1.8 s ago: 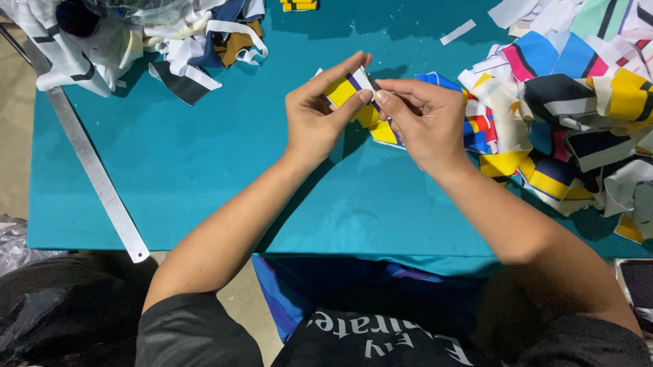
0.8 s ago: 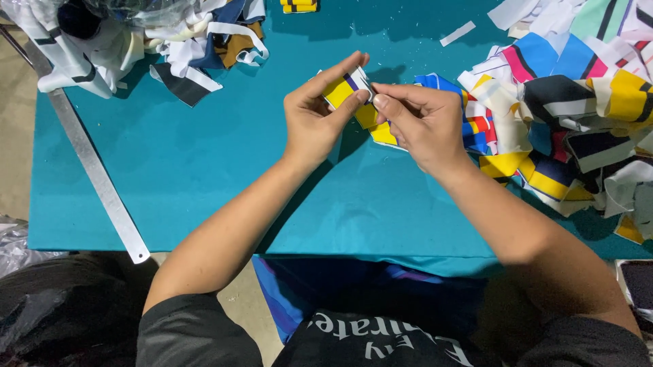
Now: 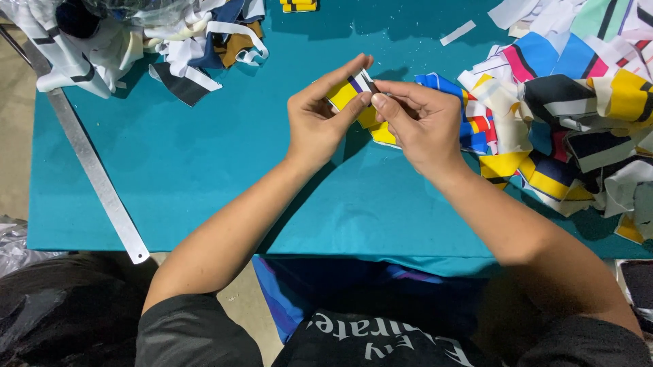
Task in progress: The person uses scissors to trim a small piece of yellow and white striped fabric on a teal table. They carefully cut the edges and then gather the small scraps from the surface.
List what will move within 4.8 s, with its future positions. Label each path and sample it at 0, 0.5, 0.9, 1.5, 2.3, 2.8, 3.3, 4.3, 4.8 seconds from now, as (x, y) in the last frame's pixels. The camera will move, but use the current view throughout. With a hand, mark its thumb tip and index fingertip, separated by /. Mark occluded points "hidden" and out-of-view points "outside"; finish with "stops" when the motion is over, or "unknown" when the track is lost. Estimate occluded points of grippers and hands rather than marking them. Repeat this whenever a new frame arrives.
left hand: (368, 98)/(362, 59) (367, 98)/(361, 60) (370, 100)/(362, 59) (371, 99)/(363, 59) (373, 103)/(366, 61) (352, 83)/(360, 63) (358, 86)/(358, 63) (366, 95)/(358, 59) (363, 93)/(355, 60)

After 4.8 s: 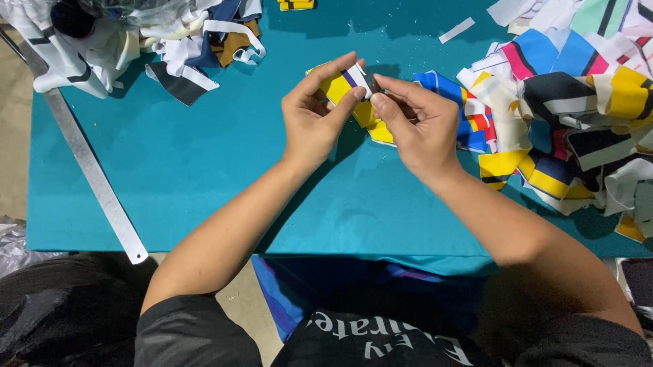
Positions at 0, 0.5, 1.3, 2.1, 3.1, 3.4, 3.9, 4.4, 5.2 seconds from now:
yellow and white striped fabric piece: (342, 85) (346, 89) (359, 91) (345, 87) (342, 85) (343, 87) (345, 88) stops
red-handled thread snips: (375, 89) (396, 97) (412, 84) (401, 95) (378, 105) stops
left hand: (361, 91)/(353, 59) (365, 96)/(358, 64) (371, 100)/(374, 91) (346, 83)/(354, 67) (358, 86)/(355, 61) (362, 88)/(358, 63) (366, 93)/(360, 62) stops
right hand: (376, 99)/(377, 75) (397, 83)/(379, 77) (388, 80)/(388, 89) (405, 74)/(377, 87) (379, 93)/(362, 91) (380, 92)/(363, 89) stops

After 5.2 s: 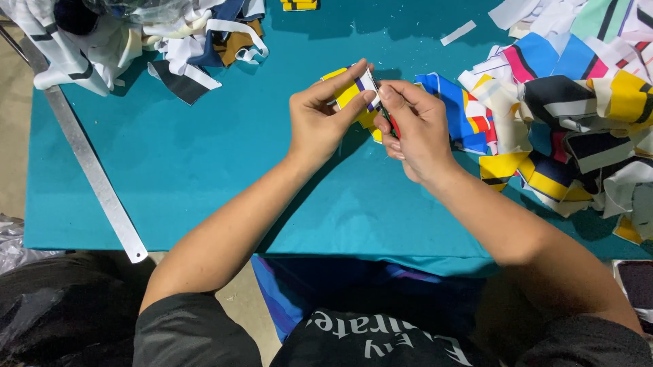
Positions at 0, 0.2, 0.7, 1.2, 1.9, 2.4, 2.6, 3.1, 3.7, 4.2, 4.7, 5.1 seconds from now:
left hand: (372, 95)/(364, 63) (370, 94)/(364, 63) (372, 98)/(366, 64) (374, 100)/(366, 65) (378, 105)/(368, 60) (377, 105)/(367, 59) (382, 107)/(370, 60) (383, 112)/(372, 59) (383, 113)/(368, 55) (384, 116)/(370, 56) (385, 117)/(369, 56) (382, 111)/(370, 58)

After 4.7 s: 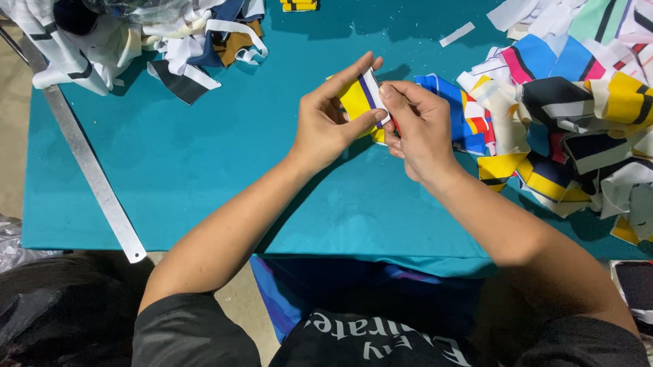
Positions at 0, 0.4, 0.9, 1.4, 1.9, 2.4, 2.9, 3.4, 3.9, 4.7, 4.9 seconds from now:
yellow and white striped fabric piece: (360, 97) (361, 95) (353, 93) (354, 100) (362, 121) (361, 131) (360, 134) (362, 95) (359, 126) (378, 201) (378, 201)
red-handled thread snips: (392, 116) (395, 116) (404, 81) (465, 48) (433, 57) (421, 61) (463, 23) (402, 84) (382, 112) (426, 183) (412, 188)
left hand: (385, 117)/(370, 56) (382, 111)/(371, 58) (348, 81)/(365, 67) (351, 107)/(376, 102) (364, 155)/(385, 135) unknown
right hand: (385, 92)/(374, 90) (387, 88)/(376, 89) (407, 75)/(396, 65) (463, 56)/(465, 26) (439, 60)/(422, 51) (423, 70)/(411, 66) (476, 34)/(445, 27) (373, 91)/(381, 95) (370, 136)/(379, 140) (427, 175)/(401, 167) (424, 175)/(393, 170)

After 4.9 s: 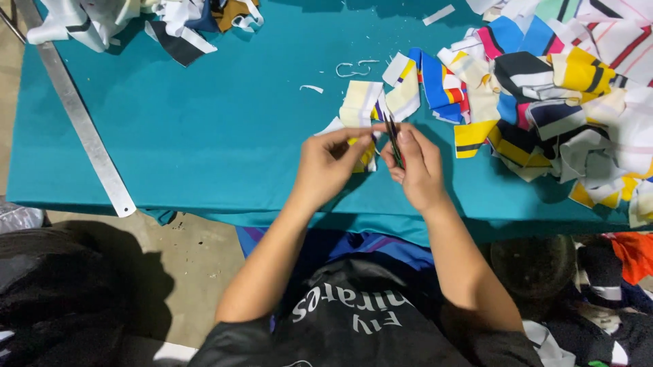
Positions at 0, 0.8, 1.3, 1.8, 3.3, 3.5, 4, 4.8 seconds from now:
yellow and white striped fabric piece: (362, 151) (359, 136) (351, 142) (350, 137) (360, 115) (358, 115) (362, 136) (358, 155)
red-handled thread snips: (394, 143) (389, 139) (377, 142) hidden (397, 79) (400, 77) (409, 135) (383, 157)
left hand: (361, 140)/(372, 130) (354, 131)/(369, 122) (344, 145)/(357, 122) (351, 132)/(364, 115) (377, 80)/(383, 82) (372, 77)/(381, 77) (369, 134)/(378, 112) (360, 142)/(364, 120)
right hand: (405, 128)/(377, 127) (396, 134)/(377, 127) (383, 143)/(369, 136) (400, 142)/(392, 145) (399, 58)/(383, 66) (408, 56)/(388, 60) (418, 113)/(394, 113) (385, 148)/(371, 145)

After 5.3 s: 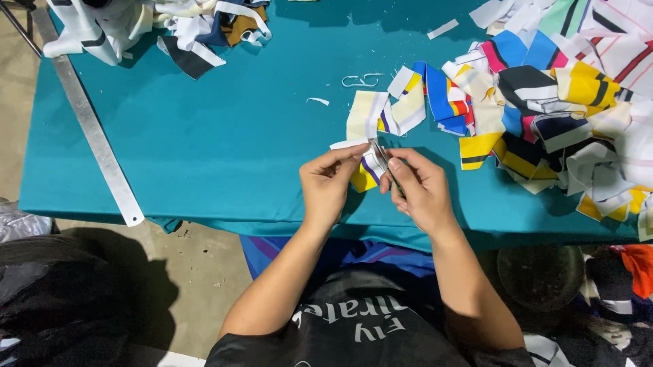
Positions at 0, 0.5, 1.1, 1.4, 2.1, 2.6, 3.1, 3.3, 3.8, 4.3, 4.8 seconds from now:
yellow and white striped fabric piece: (364, 167) (364, 167) (377, 168) (374, 161) (374, 164) (372, 162) (370, 156) (368, 148) (374, 162) (361, 152) (370, 154)
red-handled thread snips: (389, 168) (396, 167) (410, 160) (407, 156) (388, 128) (399, 130) (403, 142) (410, 155) (410, 153) (409, 153) (406, 159)
left hand: (359, 153)/(367, 143) (351, 153)/(373, 144) (377, 158)/(389, 148) (372, 141)/(381, 134) (359, 152)/(365, 146) (354, 152)/(375, 161) (367, 141)/(382, 125) (374, 140)/(381, 115) (384, 163)/(388, 133) (370, 158)/(365, 140) (382, 158)/(365, 118)
right hand: (393, 161)/(380, 156) (374, 172)/(378, 158) (391, 164)/(389, 167) (393, 160)/(386, 162) (384, 131)/(380, 150) (408, 125)/(384, 132) (407, 147)/(386, 142) (385, 160)/(386, 152) (389, 152)/(391, 176) (382, 157)/(383, 155) (383, 164)/(385, 168)

